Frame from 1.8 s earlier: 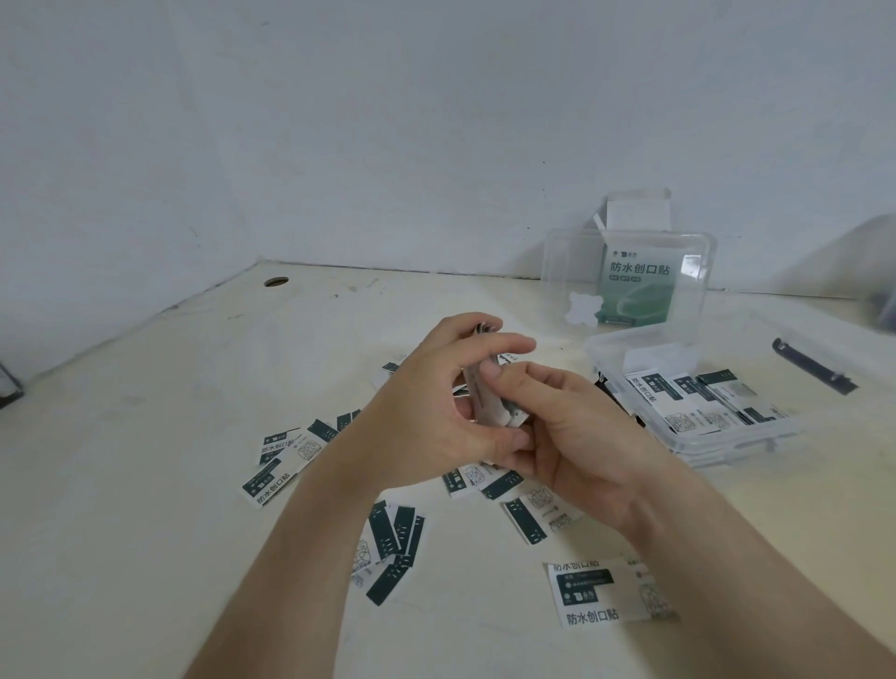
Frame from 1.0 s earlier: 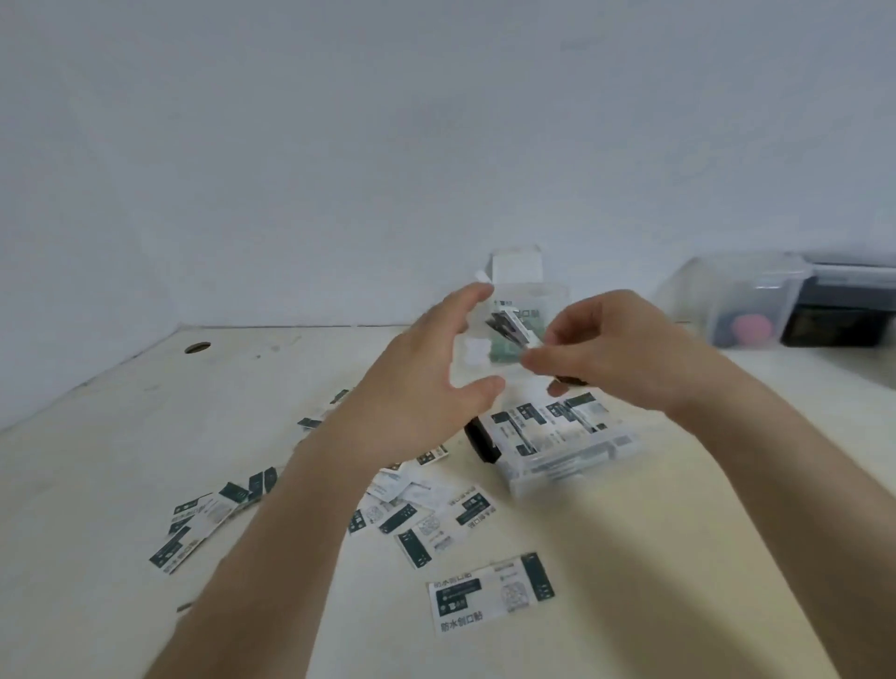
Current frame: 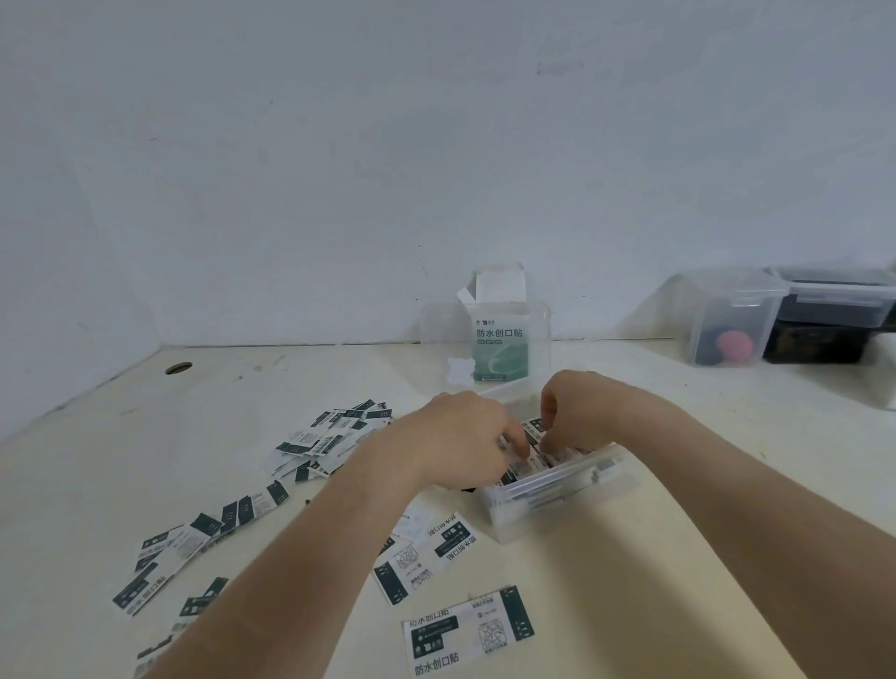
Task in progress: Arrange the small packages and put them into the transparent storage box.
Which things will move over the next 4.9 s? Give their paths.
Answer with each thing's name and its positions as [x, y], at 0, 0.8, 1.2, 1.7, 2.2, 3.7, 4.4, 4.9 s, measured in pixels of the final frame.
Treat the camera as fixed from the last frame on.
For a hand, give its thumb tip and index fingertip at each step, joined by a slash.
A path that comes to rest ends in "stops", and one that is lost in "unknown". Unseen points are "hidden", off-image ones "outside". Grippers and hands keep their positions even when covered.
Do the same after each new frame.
stack of bandage packets: [189, 617] [189, 617] [189, 617] [126, 669] [92, 604] [253, 509] [287, 492] [224, 554]
left hand: [496, 444]/[534, 454] [389, 618]/[406, 503] [270, 656]/[302, 528] [265, 637]/[285, 573] [287, 477]/[291, 487] [312, 427]/[317, 455] [235, 438]/[247, 443] [319, 452]/[310, 448]
right hand: [544, 445]/[551, 431] [420, 596]/[396, 556] [394, 609]/[362, 535] [334, 518]/[320, 494] [240, 561]/[235, 535] [340, 450]/[321, 477] [374, 449]/[358, 461] [321, 472]/[292, 505]

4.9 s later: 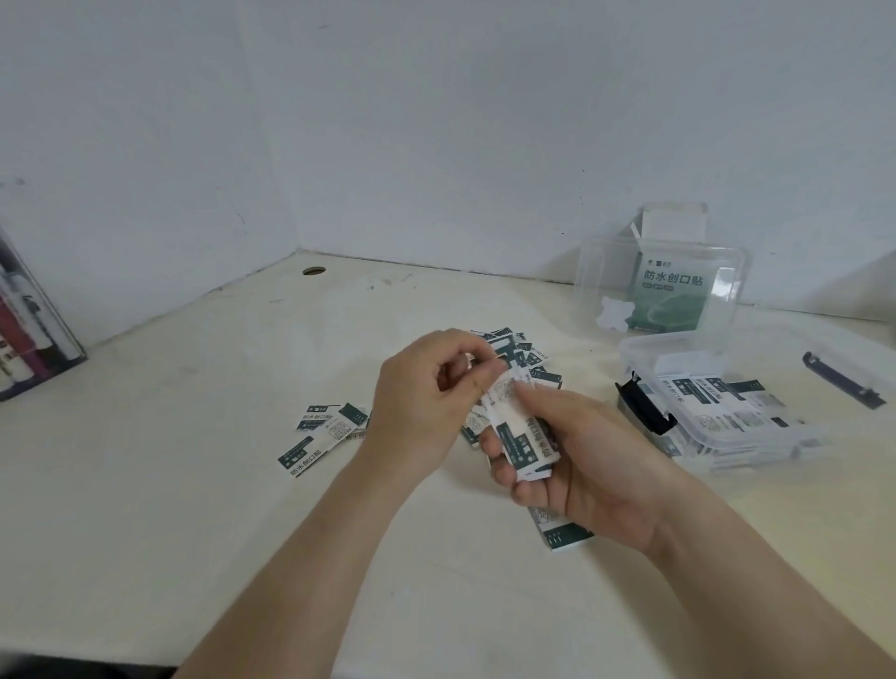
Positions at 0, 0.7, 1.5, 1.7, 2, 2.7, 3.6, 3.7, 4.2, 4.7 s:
stack of bandage packets: [519, 423] [509, 417] [498, 407] [500, 406] [500, 406] [528, 388] stops
small bunch of bandage packets: [322, 437] [322, 437] [317, 435] [323, 438] [339, 440] [441, 323] [498, 343] [497, 340] [521, 367] hidden
left hand: [502, 361]/[500, 354] [508, 364]/[507, 380] [358, 438]/[354, 409] [362, 436]/[360, 396] [363, 440]/[365, 401] [447, 314]/[454, 304] [540, 340]/[511, 334] [517, 318]/[466, 300] [477, 312]/[508, 300] [544, 314]/[537, 322]
right hand: [506, 380]/[470, 407] [503, 385]/[473, 406] [505, 411]/[480, 416] [507, 408]/[482, 408] [507, 410]/[481, 410] [531, 392]/[514, 375] [517, 382]/[498, 368] [517, 384]/[500, 371] [514, 379]/[485, 373] [517, 379]/[508, 386]

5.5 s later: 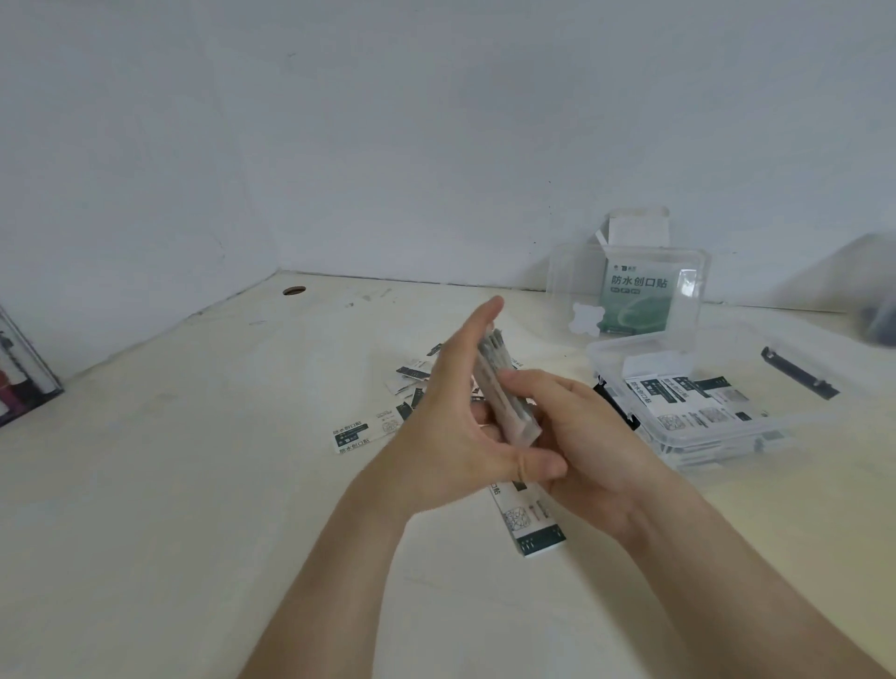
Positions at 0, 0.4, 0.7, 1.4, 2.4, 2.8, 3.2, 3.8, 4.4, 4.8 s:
stack of bandage packets: [504, 388] [502, 393] [504, 396] [526, 358] [710, 331] [710, 372] [711, 388] [718, 393] [731, 399] [751, 395]
left hand: [565, 473]/[520, 304] [525, 449]/[532, 330] [541, 464]/[550, 339] [561, 267]/[562, 283] [674, 269]/[672, 261] [647, 390]/[698, 406] [654, 400]/[710, 409] [651, 399]/[704, 407] [651, 401]/[696, 408] [654, 385]/[695, 398]
right hand: [488, 379]/[465, 386] [479, 391]/[485, 392] [487, 387]/[477, 400] [499, 389]/[548, 379] [709, 348]/[731, 339] [741, 377]/[746, 363] [723, 399]/[718, 381] [747, 399]/[734, 396] [713, 390]/[726, 398] [780, 457]/[690, 353]

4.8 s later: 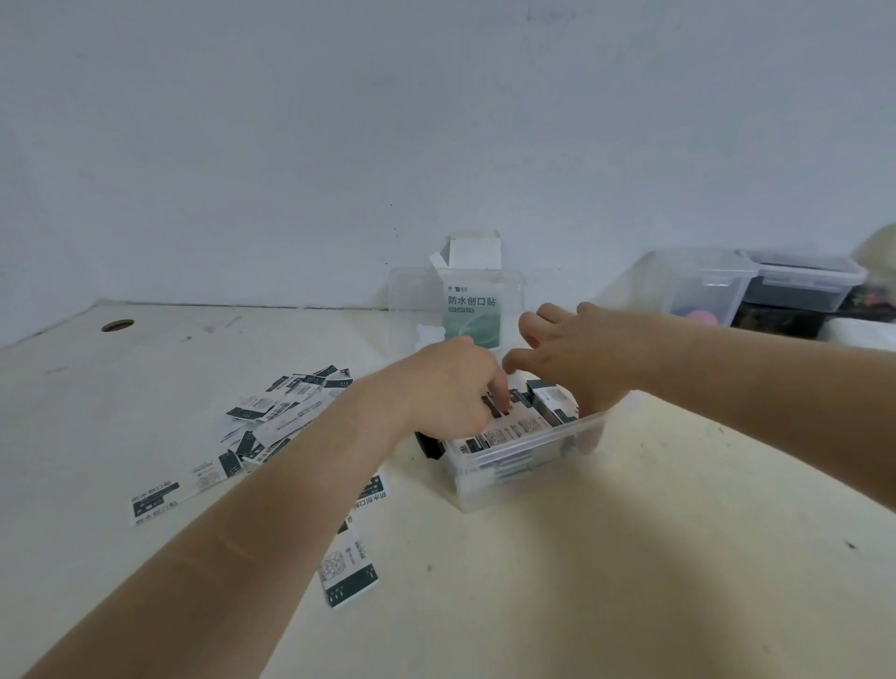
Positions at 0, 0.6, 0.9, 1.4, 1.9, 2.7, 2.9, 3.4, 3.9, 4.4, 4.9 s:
stack of bandage packets: hidden hidden hidden hidden [315, 411] [267, 371] [281, 390] [330, 396] [362, 417] [347, 412] [366, 413]
left hand: [473, 403]/[512, 410] [463, 403]/[508, 414] [464, 403]/[506, 415] [411, 350]/[445, 360] [315, 436]/[311, 410] [263, 365]/[269, 360] [281, 372]/[298, 381] [314, 376]/[334, 361] [285, 429]/[271, 412] [316, 402]/[340, 413] [307, 437]/[285, 447]
right hand: [575, 457]/[510, 367] [570, 412]/[518, 370] [566, 395]/[518, 369] [488, 369]/[497, 354] [318, 427]/[315, 409] [326, 399]/[328, 394] [329, 403]/[318, 397] [312, 382]/[288, 385] [354, 404]/[329, 398] [328, 370]/[298, 399] [352, 381]/[328, 394]

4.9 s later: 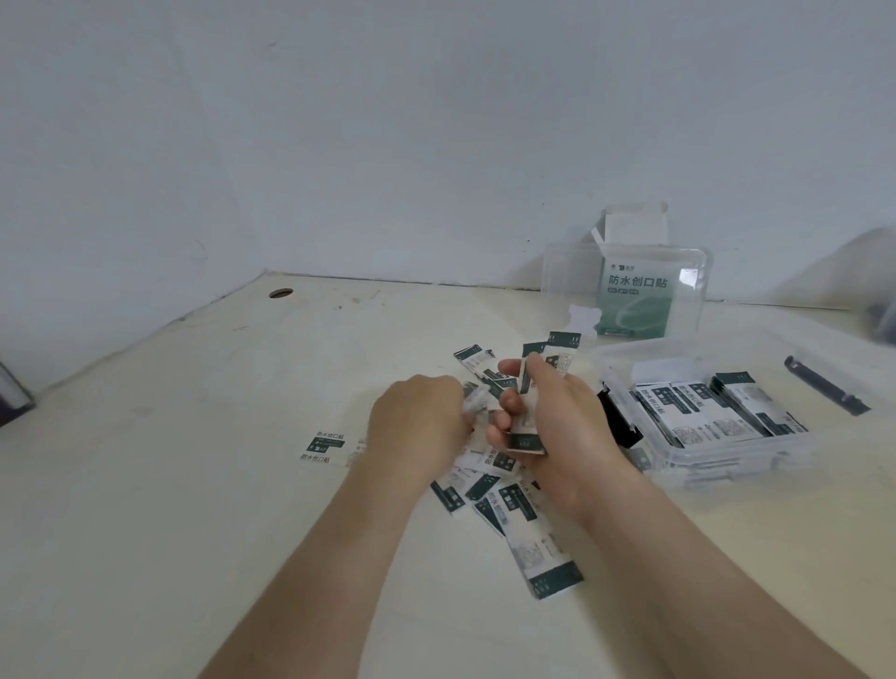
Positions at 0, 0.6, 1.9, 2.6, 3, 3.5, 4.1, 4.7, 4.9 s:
stack of bandage packets: [536, 392] [543, 368] [541, 375] [553, 371] [535, 389] [513, 411] [521, 401] [529, 389] [535, 392]
left hand: [467, 410]/[447, 417] [507, 358]/[528, 352] [544, 371]/[559, 361] [535, 366]/[540, 344] [548, 432]/[562, 353] [531, 456]/[553, 325] [473, 450]/[471, 385] [489, 376]/[490, 367] [490, 371]/[485, 348]
right hand: [523, 358]/[498, 369] [508, 345]/[511, 373] [556, 314]/[500, 360] [539, 342]/[490, 354] [535, 355]/[493, 356] [486, 414]/[487, 416] [516, 393]/[503, 375] [487, 358]/[487, 360] [496, 368]/[497, 360]

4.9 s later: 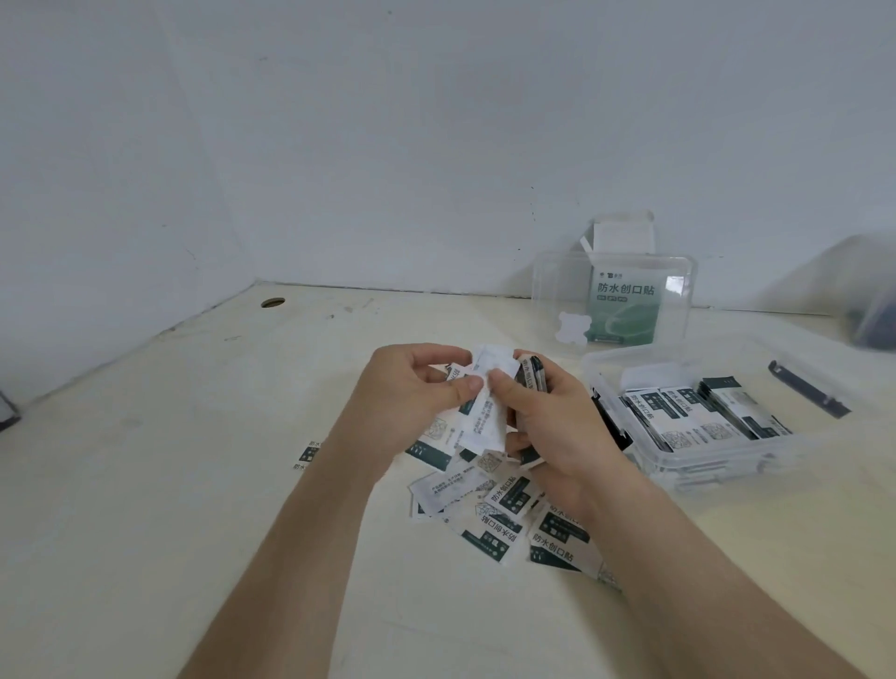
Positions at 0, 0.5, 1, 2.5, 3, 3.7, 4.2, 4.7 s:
stack of bandage packets: [526, 399] [497, 396] [499, 412] [463, 393] [463, 380] [476, 346] [518, 358] [591, 349]
left hand: [482, 379]/[477, 356] [509, 346]/[507, 335] [488, 341]/[498, 324] [466, 354]/[458, 392] [452, 347]/[448, 384] [454, 284]/[454, 309] [518, 328]/[521, 292] [602, 295]/[586, 283]
right hand: [488, 375]/[489, 367] [474, 381]/[466, 355] [484, 345]/[445, 358] [465, 433]/[443, 342] [479, 374]/[461, 361] [488, 343]/[478, 321] [524, 352]/[508, 343] [564, 360]/[600, 358]

